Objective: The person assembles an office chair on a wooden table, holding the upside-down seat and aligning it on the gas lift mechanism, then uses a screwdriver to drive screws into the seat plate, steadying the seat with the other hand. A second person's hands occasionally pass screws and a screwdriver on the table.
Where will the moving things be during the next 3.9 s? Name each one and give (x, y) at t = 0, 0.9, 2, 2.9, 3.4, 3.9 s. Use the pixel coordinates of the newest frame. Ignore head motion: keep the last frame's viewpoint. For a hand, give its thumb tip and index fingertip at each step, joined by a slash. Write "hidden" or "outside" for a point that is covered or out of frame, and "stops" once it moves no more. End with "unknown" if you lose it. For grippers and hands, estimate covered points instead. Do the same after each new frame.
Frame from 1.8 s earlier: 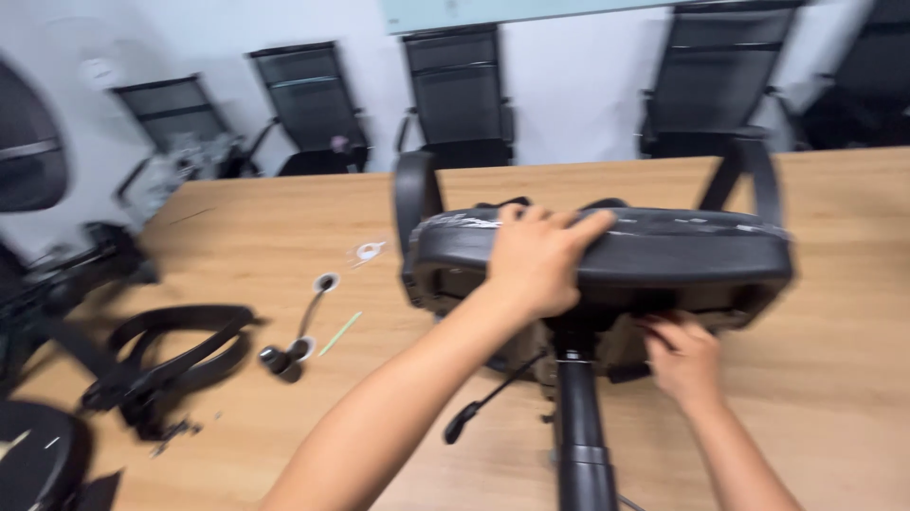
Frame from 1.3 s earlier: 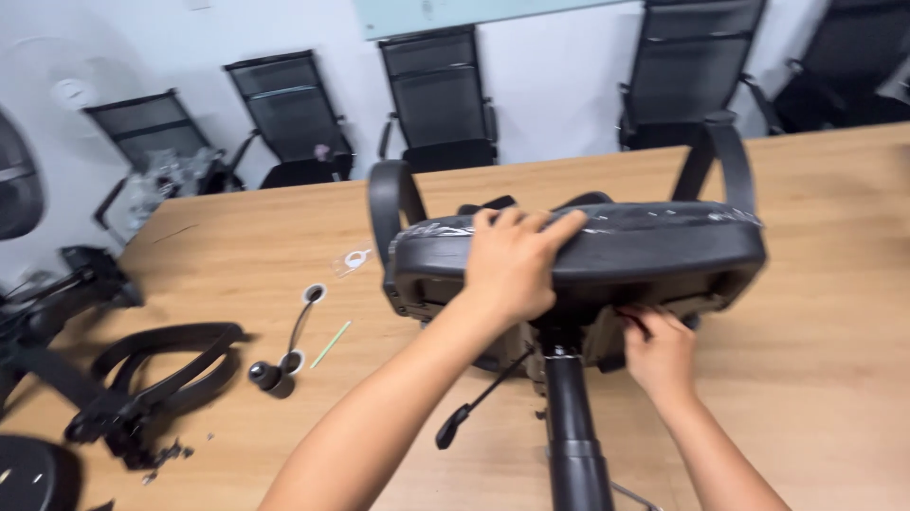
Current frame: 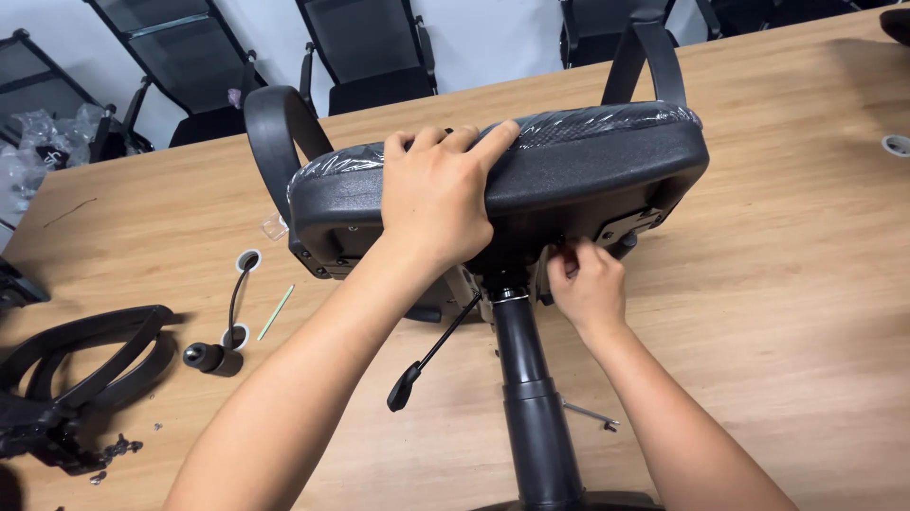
left hand: (466, 203)/(510, 125) (461, 197)/(503, 119) (466, 203)/(501, 133) (460, 209)/(497, 142) (460, 208)/(498, 143) (471, 198)/(514, 128)

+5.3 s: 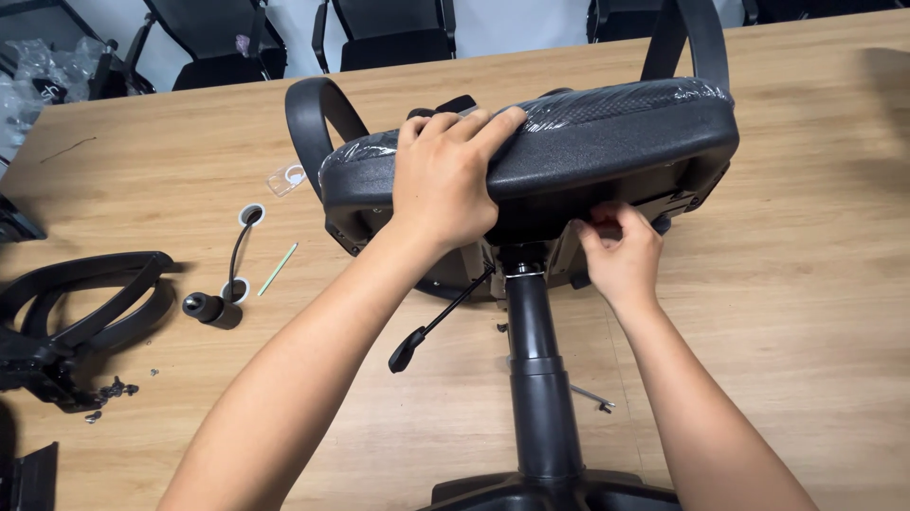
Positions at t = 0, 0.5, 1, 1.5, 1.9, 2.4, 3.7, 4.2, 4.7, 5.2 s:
black office chair seat with armrests: (523, 168) (513, 181) (504, 177) (504, 176) (501, 176) (506, 177) (498, 170) (510, 175) (533, 180) (531, 170)
left hand: (478, 184)/(519, 111) (476, 194)/(505, 105) (466, 177)/(496, 105) (470, 176)/(491, 98) (464, 173)/(489, 90) (462, 171)/(471, 106) (461, 168)/(476, 97) (477, 175)/(492, 109) (485, 183)/(508, 112) (469, 175)/(495, 106)
right hand: (579, 220)/(592, 211) (584, 225)/(595, 211) (590, 234)/(596, 223) (585, 235)/(596, 224) (583, 241)/(588, 223) (586, 227)/(596, 220) (593, 171)/(608, 91) (575, 256)/(587, 216) (613, 245)/(611, 255) (656, 245)/(600, 241)

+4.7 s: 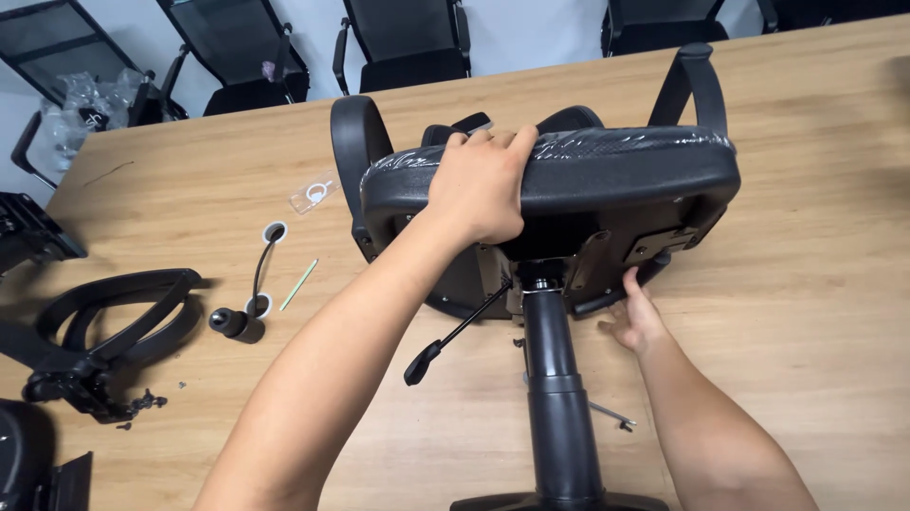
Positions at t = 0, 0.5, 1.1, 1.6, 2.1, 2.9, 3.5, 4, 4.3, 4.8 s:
black office chair seat with armrests: (547, 202) (546, 191) (537, 178) (535, 183) (545, 191) stops
left hand: (502, 204)/(523, 138) (486, 197)/(511, 132) (494, 181)/(518, 112) (495, 184)/(517, 117) (510, 187)/(535, 125) (503, 190)/(532, 124) (508, 200)/(538, 134) (508, 201)/(539, 137) (505, 199)/(537, 140) (501, 203)/(531, 144)
right hand: (629, 265)/(628, 276) (673, 265)/(616, 261) (600, 250)/(608, 232) (595, 248)/(599, 236) (598, 249)/(606, 233) (596, 247)/(600, 236) (603, 246)/(612, 240) (586, 240)/(595, 243) (602, 239)/(580, 249) (596, 236)/(578, 251)

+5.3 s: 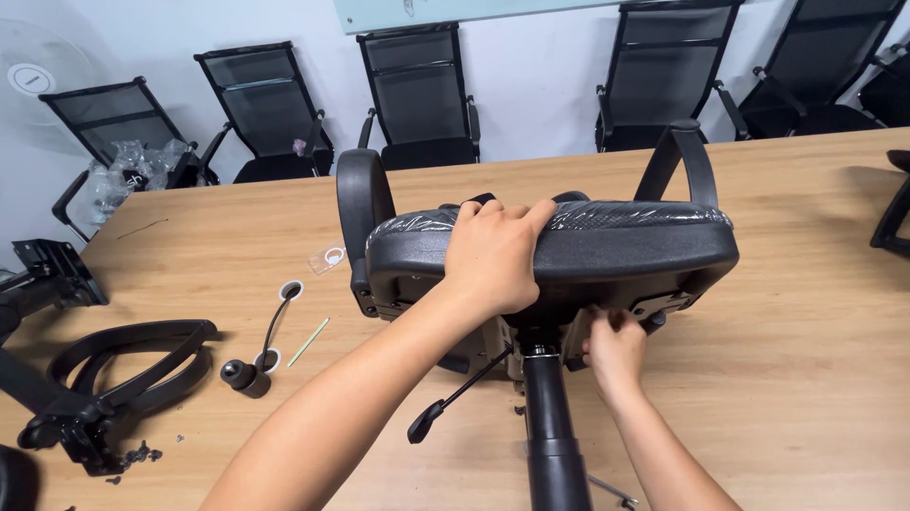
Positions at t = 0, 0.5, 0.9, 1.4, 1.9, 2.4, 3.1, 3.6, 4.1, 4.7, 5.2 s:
left hand: (512, 270)/(541, 220) (513, 269)/(543, 219) (512, 269)/(542, 219) (530, 268)/(560, 213) (521, 270)/(548, 216) (518, 275)/(547, 218) (516, 275)/(546, 216) (509, 274)/(539, 218) stops

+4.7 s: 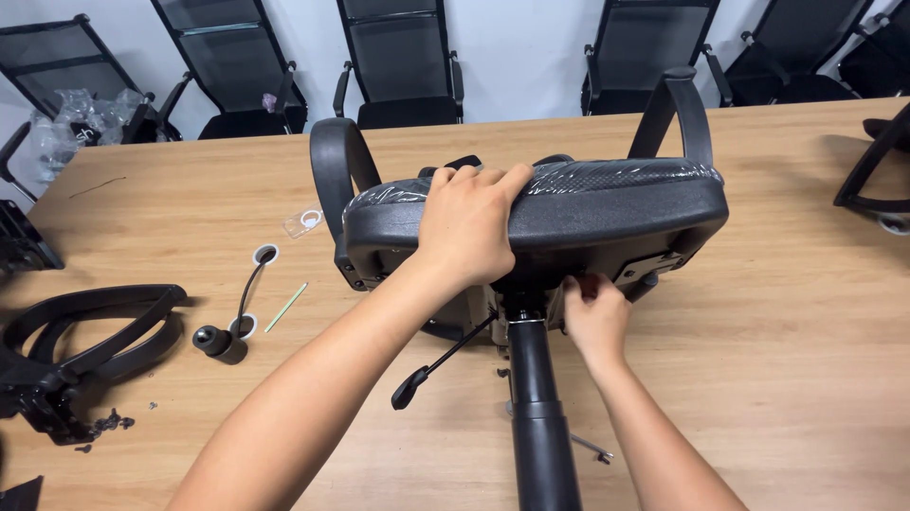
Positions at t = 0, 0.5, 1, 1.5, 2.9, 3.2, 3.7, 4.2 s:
left hand: (492, 237)/(523, 180) (494, 236)/(526, 179) (493, 231)/(523, 182) (493, 234)/(534, 172) (495, 252)/(521, 190) (498, 251)/(524, 185) (498, 277)/(510, 228) (483, 385)/(487, 364)
right hand: (576, 276)/(575, 283) (588, 269)/(578, 280) (592, 274)/(583, 281) (549, 386)/(546, 385) (582, 264)/(555, 170) (585, 256)/(561, 183) (588, 252)/(574, 185) (579, 256)/(564, 187)

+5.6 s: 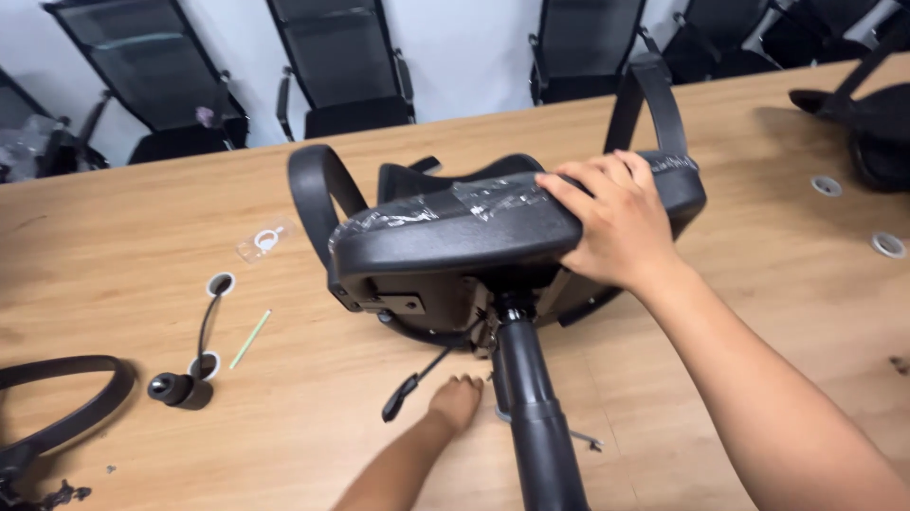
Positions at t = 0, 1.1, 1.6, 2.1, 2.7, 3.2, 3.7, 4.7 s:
small black screw: (488, 376) (453, 286) hidden hidden hidden hidden hidden hidden
left hand: (467, 396)/(470, 386) (455, 297)/(451, 283) (448, 299)/(441, 293) (413, 275)/(405, 268) (404, 260)/(404, 260) (397, 249)/(400, 253) (405, 253)/(411, 252) (460, 297)/(457, 289)
right hand: (552, 240)/(542, 179) (556, 234)/(534, 173) (555, 236)/(538, 174) (555, 238)/(554, 182) (552, 238)/(571, 184) (544, 267)/(554, 164) (509, 267)/(516, 171) (508, 254)/(483, 172)

